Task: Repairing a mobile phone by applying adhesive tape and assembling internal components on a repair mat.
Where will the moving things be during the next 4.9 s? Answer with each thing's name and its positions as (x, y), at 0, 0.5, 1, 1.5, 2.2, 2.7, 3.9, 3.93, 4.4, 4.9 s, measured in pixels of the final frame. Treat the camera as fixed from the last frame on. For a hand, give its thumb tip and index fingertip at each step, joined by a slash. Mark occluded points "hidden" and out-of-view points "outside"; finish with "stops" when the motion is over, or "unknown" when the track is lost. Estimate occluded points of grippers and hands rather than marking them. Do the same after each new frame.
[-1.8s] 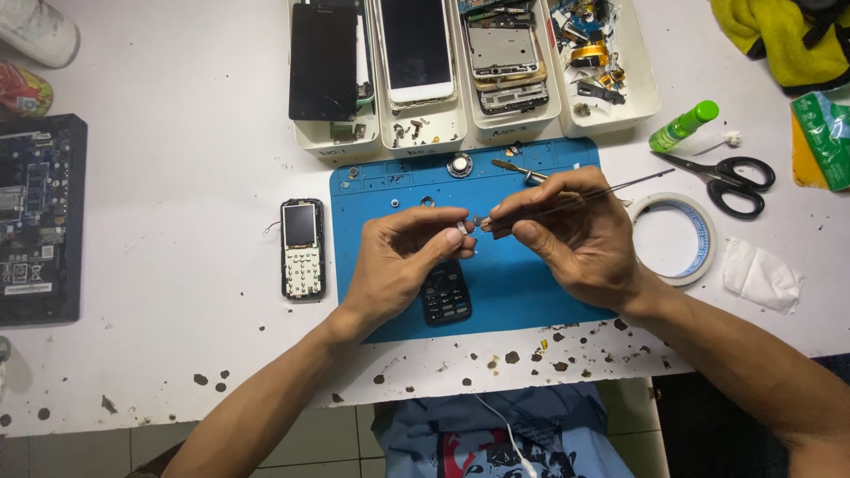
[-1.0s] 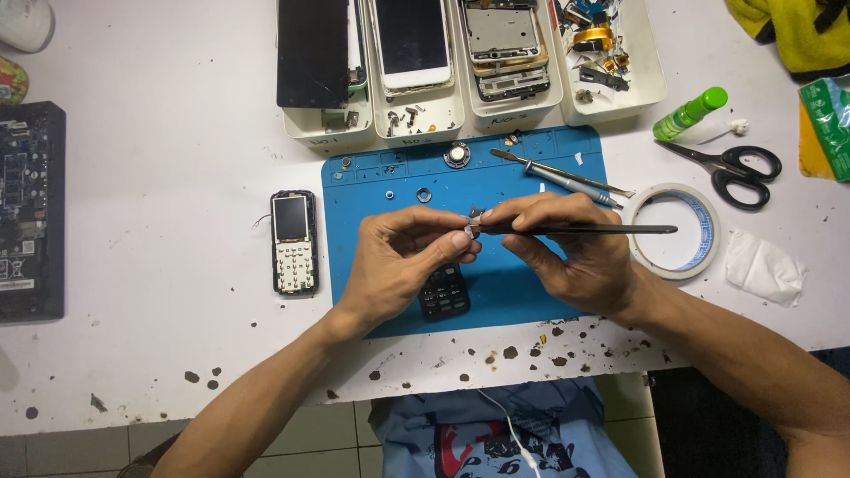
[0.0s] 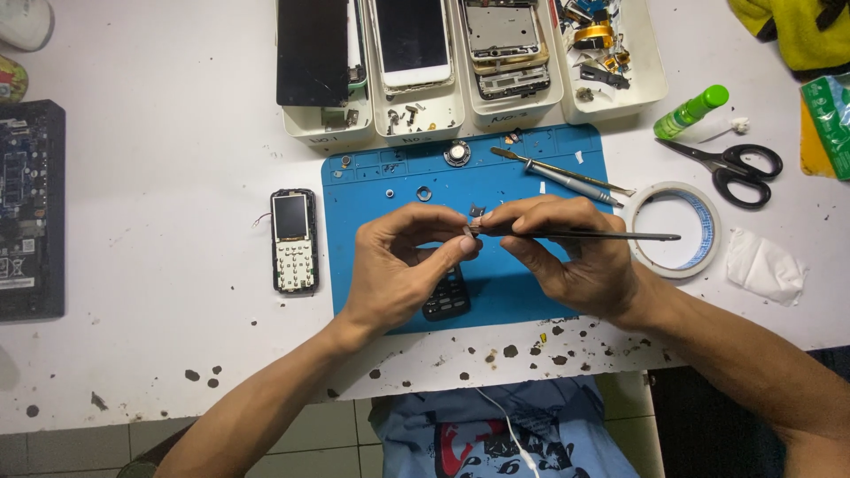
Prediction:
black tweezers: (578, 235) (578, 243) (572, 264) (578, 231) (583, 245) (582, 249) (581, 199) (582, 198) (578, 194) (574, 191)
left hand: (474, 242)/(466, 217) (474, 242)/(472, 219) (473, 247)/(470, 228) (474, 245)/(469, 219) (472, 247)/(473, 225) (475, 248)/(472, 226) (476, 254)/(477, 232) stops
right hand: (502, 235)/(515, 227) (505, 238)/(518, 229) (500, 251)/(512, 249) (500, 239)/(509, 232) (506, 243)/(515, 234) (502, 245)/(514, 240) (511, 221)/(514, 217) stops

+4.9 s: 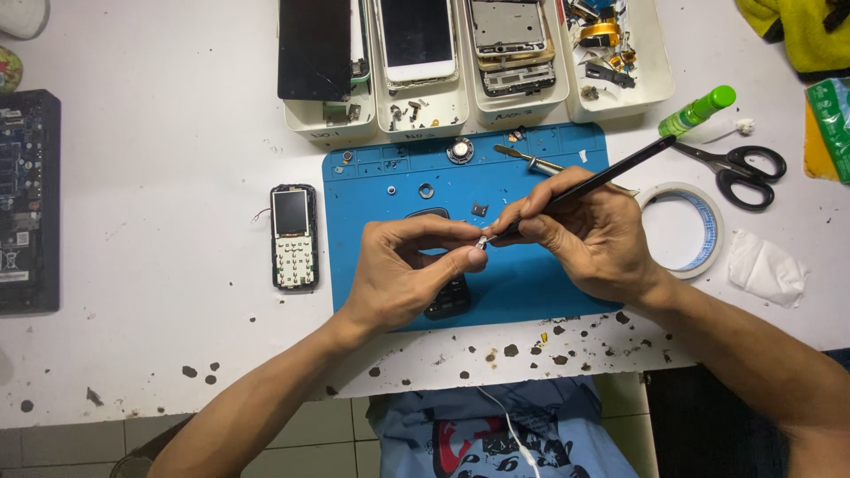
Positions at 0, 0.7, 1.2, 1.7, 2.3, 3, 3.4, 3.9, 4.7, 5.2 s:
black tweezers: (580, 190) (583, 204) (581, 220) (579, 221) (601, 183) (532, 231) (535, 239) (527, 250) (622, 204) (528, 247)
tiny phone part with white tape: (482, 243) (477, 239) (474, 235) (474, 234) (472, 231) (478, 237) (489, 244) (522, 230) (574, 209) (520, 260)
left hand: (480, 254)/(481, 231) (477, 250)/(475, 229) (477, 246)/(474, 226) (476, 244)/(472, 227) (466, 231)/(470, 217) (468, 235)/(463, 196) (479, 238)/(480, 218) (474, 254)/(478, 215) (464, 267)/(481, 259) (464, 252)/(479, 249)
right hand: (519, 218)/(521, 214) (513, 228)/(520, 220) (508, 231)/(513, 230) (505, 232)/(513, 231) (544, 199)/(534, 199) (486, 237)/(486, 237) (491, 243)/(486, 233) (507, 242)/(491, 244) (577, 218)/(564, 212) (535, 257)/(524, 246)

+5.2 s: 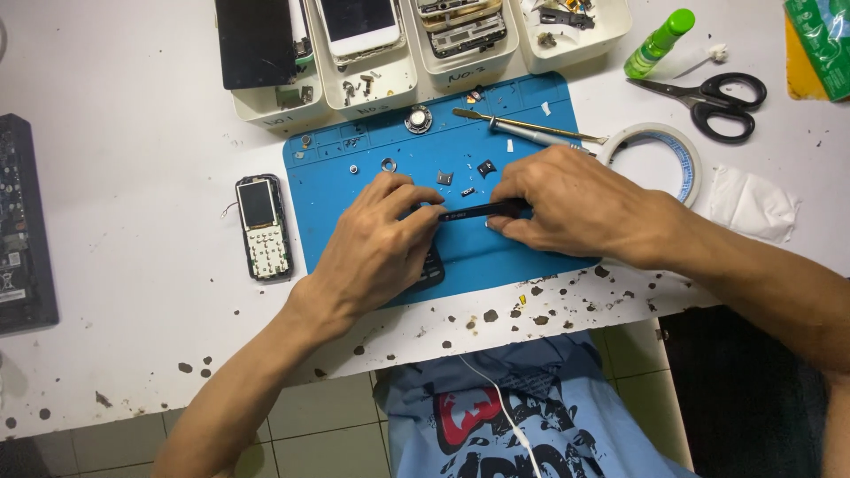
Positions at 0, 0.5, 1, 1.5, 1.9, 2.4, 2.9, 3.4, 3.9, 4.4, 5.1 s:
black tweezers: (494, 208) (511, 238) (620, 216) (580, 225) (600, 186) (570, 208) (563, 218) (558, 218) (562, 225) stops
left hand: (429, 220)/(443, 216) (472, 254)/(483, 228) (473, 244)/(470, 228) (457, 228)/(470, 218) (478, 222)/(469, 237) (474, 266)/(476, 235) (483, 269)/(476, 234) stops
right hand: (501, 218)/(491, 208) (509, 223)/(507, 225) (566, 211)/(541, 207) (528, 229)/(523, 212) (544, 204)/(538, 178) (520, 225)/(512, 210) (515, 228)/(509, 217) (515, 228)/(508, 217) (519, 237)/(510, 225) (519, 231)/(513, 220) (518, 226)/(511, 217)

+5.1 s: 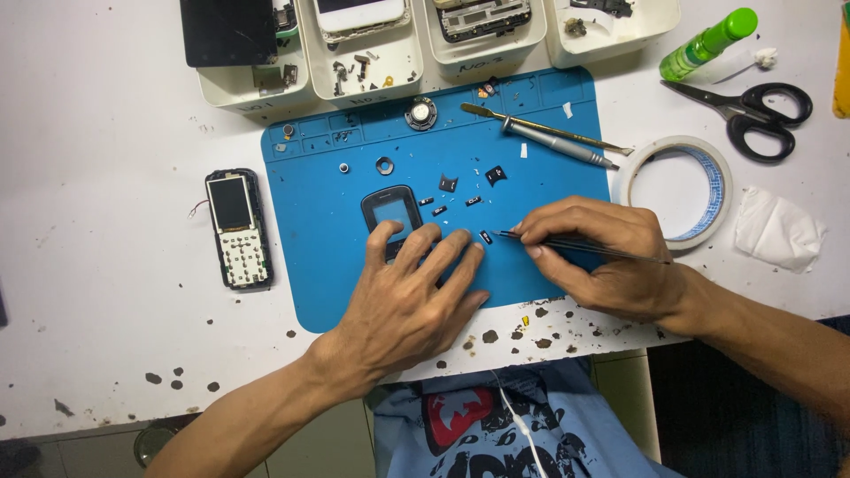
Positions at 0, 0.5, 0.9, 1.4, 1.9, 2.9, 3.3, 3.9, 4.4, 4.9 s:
black tweezers: (584, 248) (573, 262) (573, 260) (567, 259) (566, 274) (565, 279) (591, 258) (597, 222) (542, 228) (537, 227)
tiny phone part with white tape: (486, 238) (476, 243) (476, 243) (476, 242) (477, 243) (478, 244) (479, 240) (470, 243) (461, 247) (437, 257)
left hand: (487, 290)/(477, 249) (483, 290)/(470, 252) (479, 292)/(472, 249) (477, 291)/(472, 249) (477, 292)/(472, 249) (477, 291)/(471, 249) (469, 263)/(467, 254) (473, 231)/(474, 232) (457, 254)/(449, 236) (436, 267)/(401, 244)
right hand: (530, 249)/(523, 239) (521, 265)/(515, 255) (519, 263)/(514, 251) (517, 265)/(511, 251) (519, 276)/(511, 264) (517, 277)/(509, 267) (530, 260)/(529, 245) (568, 262)/(562, 227) (542, 268)/(543, 211) (455, 251)/(433, 256)

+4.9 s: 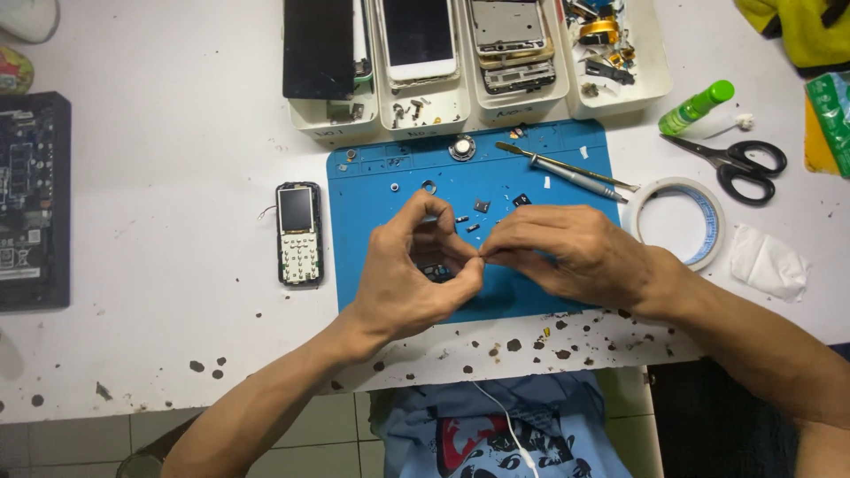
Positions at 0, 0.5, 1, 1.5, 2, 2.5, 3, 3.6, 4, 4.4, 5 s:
tiny phone part with white tape: (481, 256) (477, 254) (485, 259) (487, 244) (487, 246) (489, 238) stops
left hand: (481, 262)/(455, 239) (473, 255)/(458, 249) (472, 251)/(457, 268) (483, 244)/(464, 235) (480, 242)/(462, 233) (482, 242)/(487, 230) (485, 242)/(489, 228) (482, 241)/(490, 227) (479, 237)/(489, 226) (477, 234)/(487, 223) (483, 240)/(491, 224)
right hand: (495, 253)/(478, 254) (487, 251)/(474, 251) (497, 258)/(488, 253) (497, 248)/(494, 241) (496, 251)/(489, 248) (498, 245)/(491, 243) (497, 237)/(490, 234) (499, 236)/(490, 233) (500, 236)/(492, 232) (494, 243)/(487, 235) (499, 233)/(492, 230)

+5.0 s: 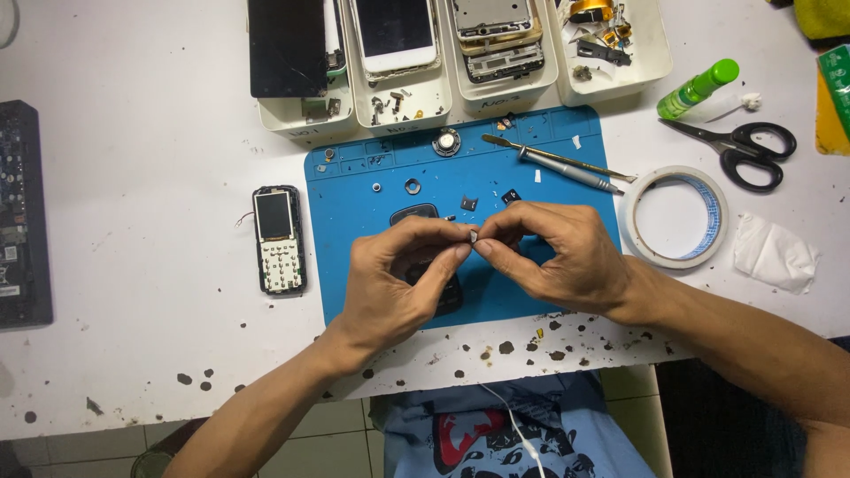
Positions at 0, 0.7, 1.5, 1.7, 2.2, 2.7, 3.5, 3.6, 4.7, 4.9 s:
black tweezers: (549, 241) (549, 241) (549, 241) (549, 241) (549, 241) (549, 241) (549, 241) (554, 243) (593, 258) (591, 263)
right hand: (484, 238)/(477, 235) (487, 244)/(481, 241) (490, 242)/(481, 236) (490, 240)/(483, 236) (490, 239)/(479, 235) (489, 246)/(488, 238) (583, 281)/(587, 252) (572, 280)/(583, 261) (533, 270)/(525, 242) (530, 273)/(521, 246)

